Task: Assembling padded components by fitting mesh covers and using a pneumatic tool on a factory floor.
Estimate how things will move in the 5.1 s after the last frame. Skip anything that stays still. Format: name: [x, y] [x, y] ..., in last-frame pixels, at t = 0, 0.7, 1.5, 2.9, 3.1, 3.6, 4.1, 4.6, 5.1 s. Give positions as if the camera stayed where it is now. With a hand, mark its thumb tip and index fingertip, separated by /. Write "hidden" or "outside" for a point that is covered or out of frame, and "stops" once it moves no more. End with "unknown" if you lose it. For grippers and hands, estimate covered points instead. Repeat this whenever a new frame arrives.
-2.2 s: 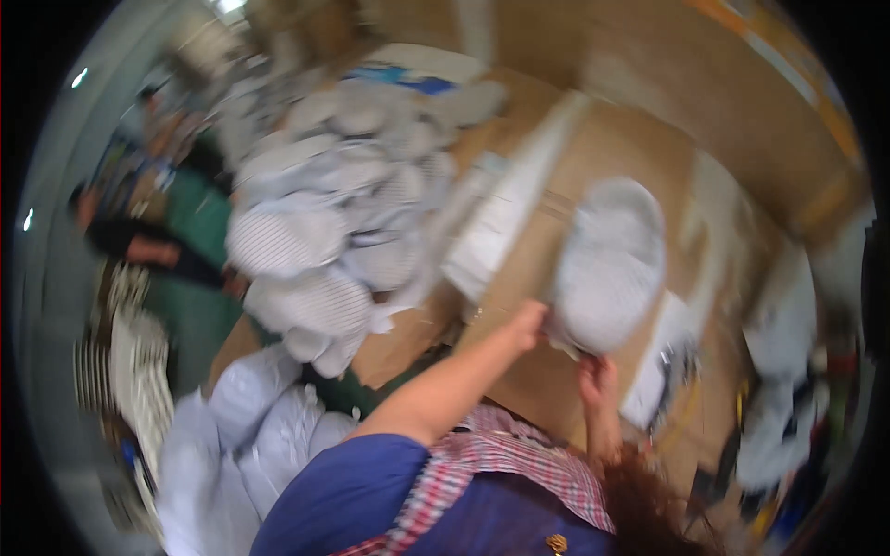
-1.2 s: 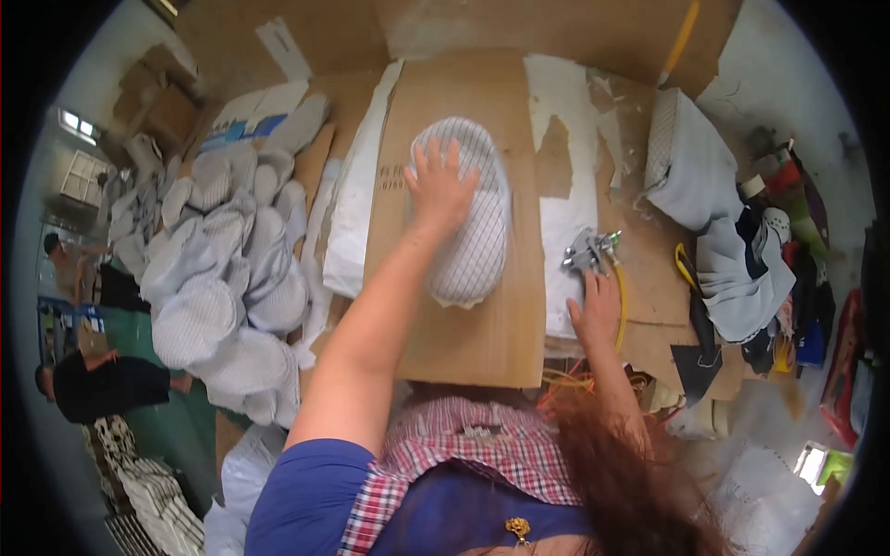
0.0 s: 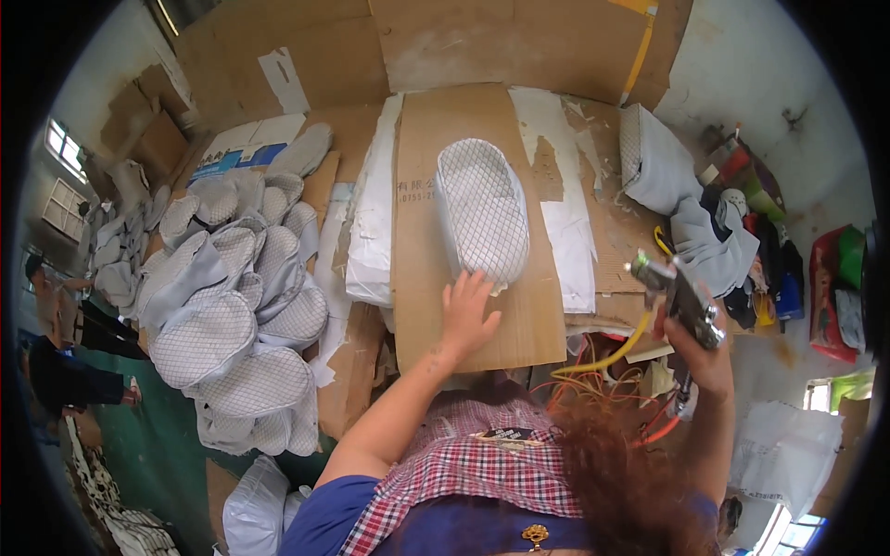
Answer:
metal pneumatic spray gun: [684, 299] [680, 437] [701, 384] [643, 232] [610, 224] [645, 240] [704, 321] [725, 319] [580, 245]
left hand: [494, 315]/[489, 284] [379, 387]/[381, 385] [382, 338]/[384, 335] [364, 206]/[359, 201] [326, 320]/[323, 317] [344, 394]/[344, 393] [390, 349]/[390, 345] [441, 298]/[439, 292] [468, 263]/[470, 267]
right hand: [667, 326]/[672, 272] [655, 469]/[687, 401] [678, 421]/[701, 349] [644, 248]/[624, 206] [594, 219]/[568, 176] [635, 272]/[631, 218] [696, 356]/[693, 295] [720, 354]/[714, 296] [579, 258]/[582, 226]

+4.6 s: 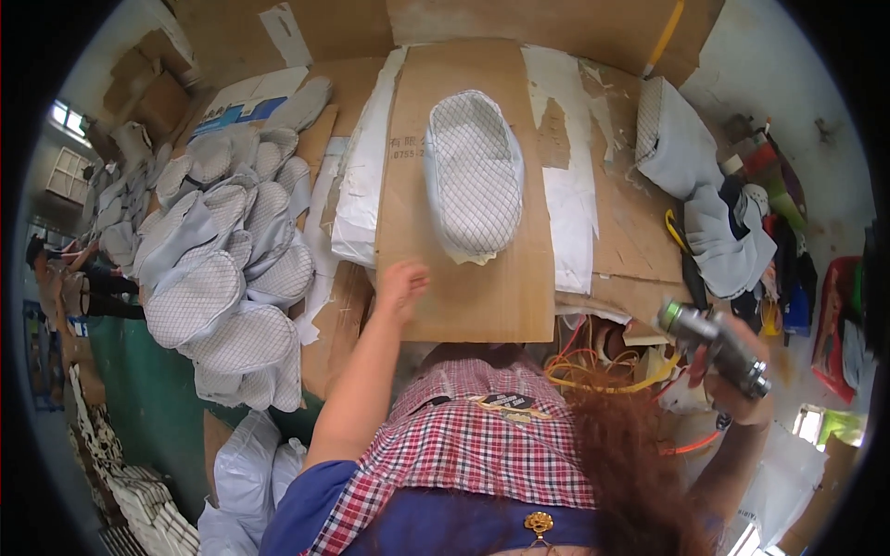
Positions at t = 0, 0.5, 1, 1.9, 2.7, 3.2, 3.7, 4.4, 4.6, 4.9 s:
metal pneumatic spray gun: [720, 345] [576, 221] [582, 215] stops
grey quilted mesh cover: [474, 174] [467, 168] [463, 103] [205, 72] [182, 252] stops
grey quilted mesh cover: hidden hidden [496, 140] [384, 121] [482, 194] [693, 202] [581, 29] [468, 124] [478, 56] [484, 160]
black padded form: hidden hidden [456, 203] [456, 203] [456, 203] [469, 195] [491, 138] stops
left hand: [420, 266]/[420, 259] [449, 230]/[451, 235] [432, 116]/[438, 118] [125, 84]/[137, 78] [233, 208]/[243, 211] [439, 139]/[429, 142] [555, 160]/[560, 163] [432, 120]/[442, 113] [428, 45]/[431, 42] [432, 186]/[438, 178]
right hand: [708, 382]/[713, 312] [575, 234]/[582, 199] [503, 143]/[492, 131] [479, 68]/[450, 57] [580, 79]/[565, 71] [758, 184]/[747, 168] outside [527, 124]/[511, 116] [548, 69]/[536, 56] [529, 214]/[523, 202]

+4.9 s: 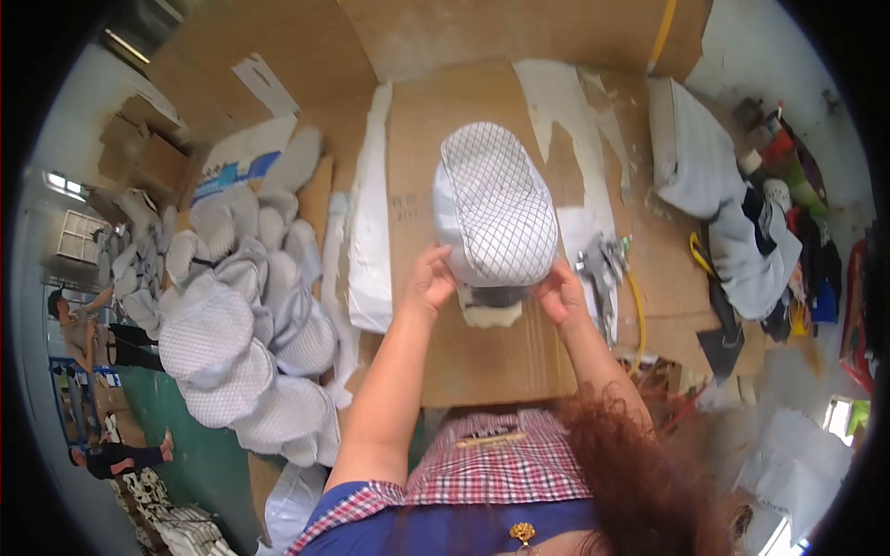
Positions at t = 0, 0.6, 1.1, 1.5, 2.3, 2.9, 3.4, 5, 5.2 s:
metal pneumatic spray gun: [601, 267] [595, 255] [666, 324] [672, 421] [659, 523] [658, 550] [726, 458] [543, 264] [579, 249]
grey quilted mesh cover: [495, 206] [484, 226] [482, 221] [487, 225] [209, 260] stops
left hand: [445, 248]/[449, 236] [435, 277]/[423, 271] [512, 308]/[505, 273] [506, 333]/[505, 296] [408, 396]/[408, 389] [403, 397]/[403, 391] [432, 352]/[432, 344] [123, 292]/[126, 294] [160, 319]/[161, 317]
right hand: [549, 261]/[541, 247] [586, 285]/[601, 264] [657, 340]/[669, 289] [653, 427]/[670, 371] [638, 530]/[683, 474] outside/[677, 507] [703, 484]/[728, 421] [533, 297]/[533, 249] [573, 277]/[575, 228]

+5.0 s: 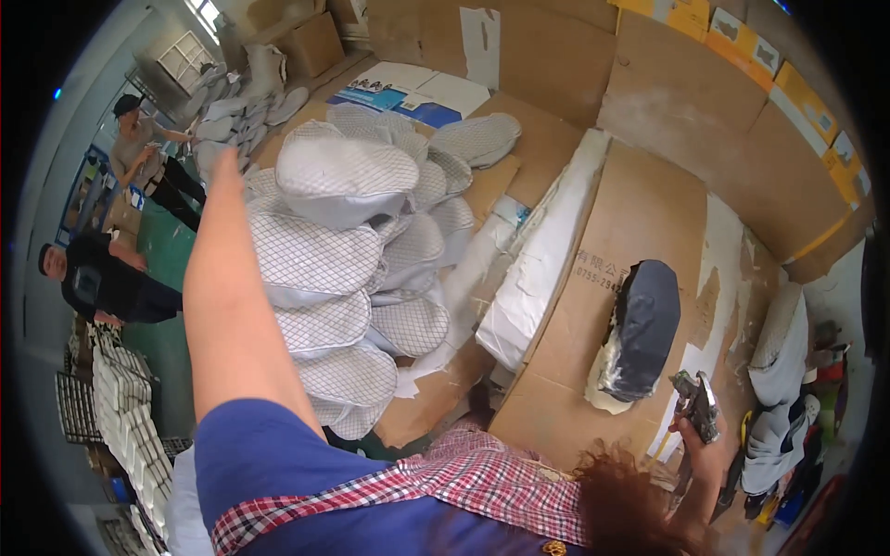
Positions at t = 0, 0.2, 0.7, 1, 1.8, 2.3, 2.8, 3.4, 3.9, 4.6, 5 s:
grey quilted mesh cover: hidden hidden [814, 455] [814, 455] [814, 455] [794, 458] [835, 444] outside outside [715, 300] [685, 285]
left hand: [244, 140]/[245, 144] [270, 197]/[271, 194] [556, 353]/[552, 354] [600, 345]/[596, 338] [638, 366]/[629, 376] [599, 376]/[584, 390] [640, 356]/[627, 367] [635, 513]/[668, 439] [550, 535]/[587, 507] [643, 232]/[650, 241] [611, 257]/[618, 264]
right hand: [682, 425]/[697, 390] [690, 416]/[712, 383] [744, 383]/[756, 385] [771, 415]/[780, 413] [771, 418]/[784, 406] [783, 430]/[785, 429] [847, 405]/[847, 393] [671, 499]/[672, 476] [613, 475]/[587, 459] [698, 285]/[692, 278] [675, 281]/[670, 274]

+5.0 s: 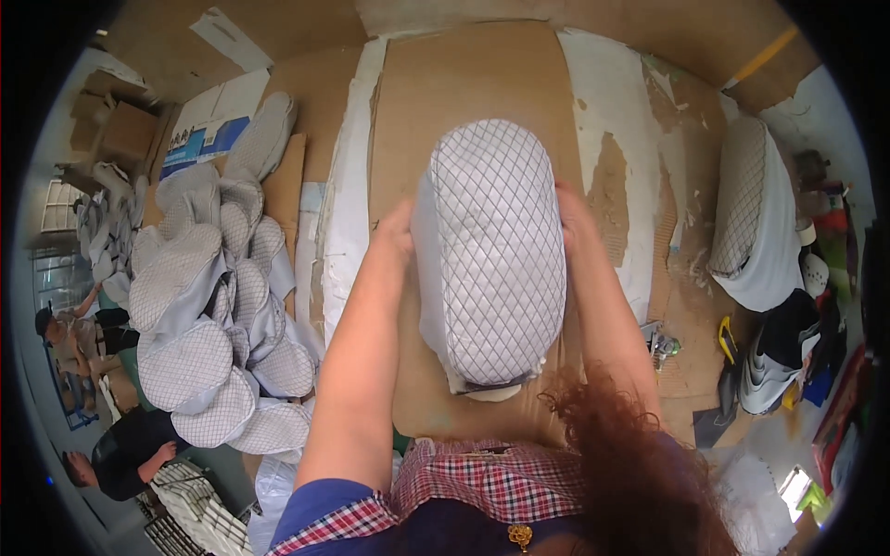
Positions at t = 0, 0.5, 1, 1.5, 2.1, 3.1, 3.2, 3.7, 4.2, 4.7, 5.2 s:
metal pneumatic spray gun: [659, 343] [659, 343] [659, 343] [659, 343] [659, 343] [659, 343] [659, 343] [636, 340] outside outside outside
grey quilted mesh cover: [491, 250] [490, 287] [500, 427] [481, 450] [516, 383] [478, 358] [497, 342] [476, 383] [468, 387] stops
left hand: [437, 195]/[452, 198] [408, 242]/[420, 243] [424, 356]/[442, 347] [423, 365]/[450, 344] [446, 375]/[457, 366] [511, 322]/[490, 278] [519, 317]/[496, 273] [508, 389]/[496, 351] [340, 431]/[340, 430] [356, 442]/[360, 447] [366, 446]/[369, 442]
right hand: [540, 188]/[531, 178] [557, 234]/[549, 223] [583, 347]/[557, 312] [536, 396]/[525, 355] [539, 379]/[536, 372] [533, 343]/[537, 335] [545, 343]/[548, 334] [606, 361]/[637, 334] outside/[631, 542] outside outside

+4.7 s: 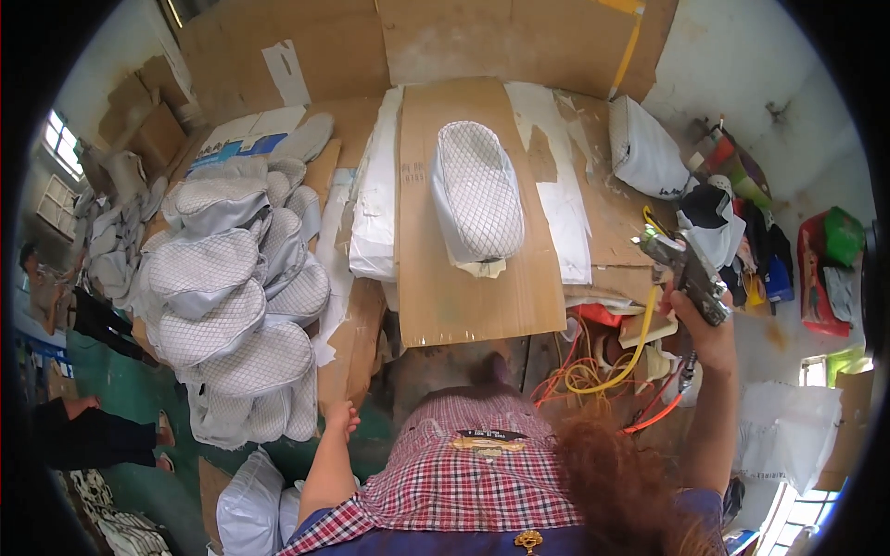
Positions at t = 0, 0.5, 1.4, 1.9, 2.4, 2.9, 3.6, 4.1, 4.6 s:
metal pneumatic spray gun: [688, 271] [709, 332] [724, 327] [728, 239] [713, 207] [605, 210] [581, 224] stops
grey quilted mesh cover: [477, 192] [477, 192] [477, 192] [479, 189] [491, 182] [506, 149] [503, 147] [272, 97] [117, 240]
grey quilted mesh cover: hidden hidden hidden hidden hidden hidden [488, 230] [483, 187] [496, 191]
left hand: [350, 403]/[353, 409] [360, 407]/[363, 407] [362, 368]/[363, 363] [465, 255]/[463, 257] [459, 253]/[455, 254] [450, 185]/[451, 188] [449, 177]/[448, 183] [200, 57]/[215, 53] [99, 248]/[100, 243]
right hand: [670, 304]/[675, 259] [695, 363]/[702, 315] [714, 366]/[717, 308] [726, 272]/[717, 229] [714, 230]/[703, 198] [603, 218]/[606, 193] [496, 244]/[489, 242] [530, 242]/[517, 238] [552, 241]/[538, 237]

